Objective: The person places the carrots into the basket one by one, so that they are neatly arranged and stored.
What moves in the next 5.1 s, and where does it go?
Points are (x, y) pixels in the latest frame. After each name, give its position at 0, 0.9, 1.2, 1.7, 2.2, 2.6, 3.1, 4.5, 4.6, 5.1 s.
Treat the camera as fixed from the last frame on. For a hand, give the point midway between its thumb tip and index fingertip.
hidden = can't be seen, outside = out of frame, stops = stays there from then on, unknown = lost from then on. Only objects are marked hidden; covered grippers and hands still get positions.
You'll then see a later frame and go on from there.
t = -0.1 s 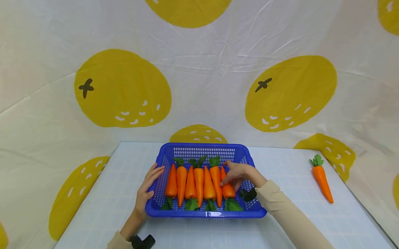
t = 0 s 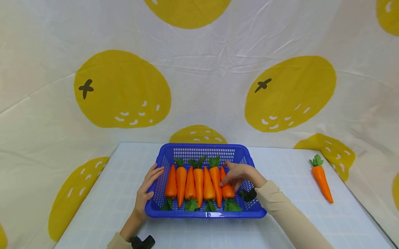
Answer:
orange toy carrot with green leaves: (322, 180) (322, 180) (322, 180) (322, 180) (322, 180) (322, 180) (322, 180) (318, 169) (318, 167) (314, 156)
right hand: (221, 176) (224, 166) (235, 158) (254, 154) (282, 148) (305, 148) (322, 156) (322, 170) (323, 167) (320, 154)

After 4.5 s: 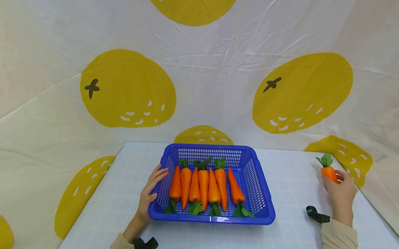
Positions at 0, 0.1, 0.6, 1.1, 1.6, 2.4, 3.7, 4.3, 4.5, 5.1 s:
orange toy carrot with green leaves: (333, 178) (333, 177) (330, 167) (314, 165) (297, 160) (274, 164) (254, 173) (248, 179) (248, 179) (244, 185)
right hand: (335, 175) (336, 172) (333, 158) (320, 147) (305, 144) (276, 146) (254, 156) (248, 163) (247, 164) (242, 169)

